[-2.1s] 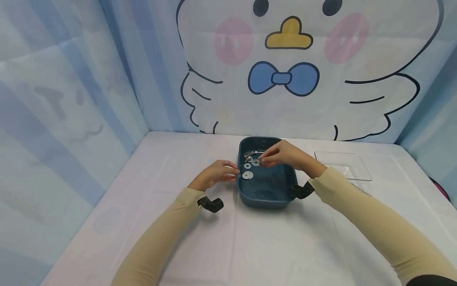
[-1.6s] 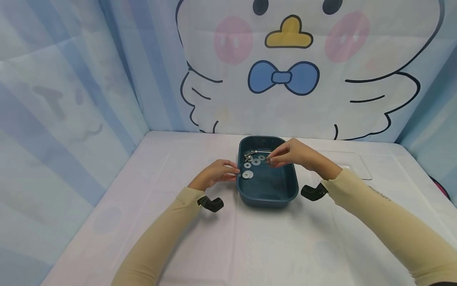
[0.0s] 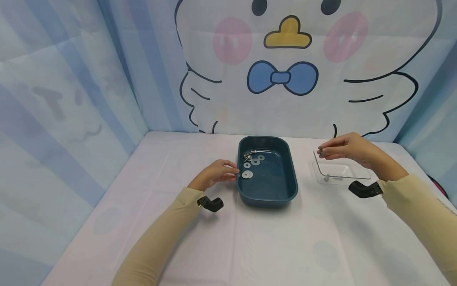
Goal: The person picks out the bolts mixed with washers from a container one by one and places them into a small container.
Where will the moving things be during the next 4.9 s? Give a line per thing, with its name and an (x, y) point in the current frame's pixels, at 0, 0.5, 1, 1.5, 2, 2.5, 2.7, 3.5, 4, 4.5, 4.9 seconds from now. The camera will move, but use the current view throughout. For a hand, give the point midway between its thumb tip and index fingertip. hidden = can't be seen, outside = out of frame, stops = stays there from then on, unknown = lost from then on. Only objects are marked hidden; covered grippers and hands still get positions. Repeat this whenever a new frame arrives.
short silver bolt: (320, 153) (334, 153) (344, 154) (349, 154) (349, 158) (328, 168) stops
right hand: (320, 150) (334, 151) (346, 152) (352, 153) (352, 154) (352, 157) (350, 157) (341, 149) (326, 144) (298, 140) (280, 142)

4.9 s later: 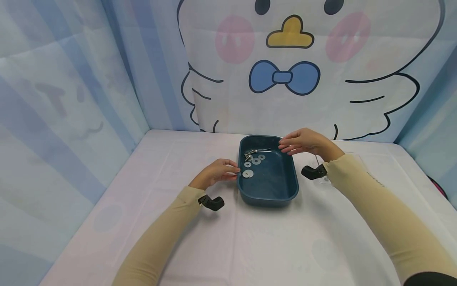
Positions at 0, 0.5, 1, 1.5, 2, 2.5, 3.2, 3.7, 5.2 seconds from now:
right hand: (281, 142) (267, 147) (259, 151) (253, 156) (251, 156) (247, 158) stops

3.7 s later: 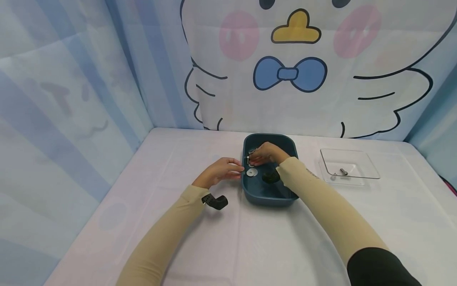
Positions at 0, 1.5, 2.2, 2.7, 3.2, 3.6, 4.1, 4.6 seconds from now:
short silver bolt: hidden (250, 157) (258, 154) (265, 153) (278, 155) (294, 154) (315, 149) (335, 149)
right hand: (250, 158) (251, 155) (260, 152) (266, 152) (279, 153) (295, 152) (314, 148) (335, 147)

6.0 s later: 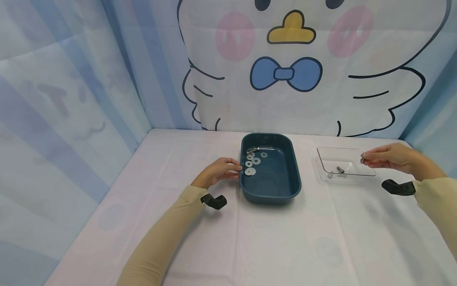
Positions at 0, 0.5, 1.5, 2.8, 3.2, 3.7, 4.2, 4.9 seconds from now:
short silver bolt: (363, 160) (365, 165) (324, 165) stops
right hand: (361, 157) (363, 163) (359, 157) (304, 143) (284, 144) (268, 148) (259, 150) (254, 151)

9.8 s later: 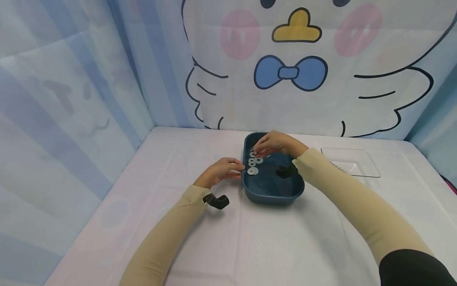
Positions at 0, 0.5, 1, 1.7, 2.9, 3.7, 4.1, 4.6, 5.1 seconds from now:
short silver bolt: (254, 151) (263, 152) (278, 151) (303, 149) (348, 152) (360, 158) (362, 161) (335, 172) (335, 172)
right hand: (255, 149) (264, 151) (278, 150) (303, 149) (346, 151) (359, 158) (359, 159) (358, 159) (355, 156)

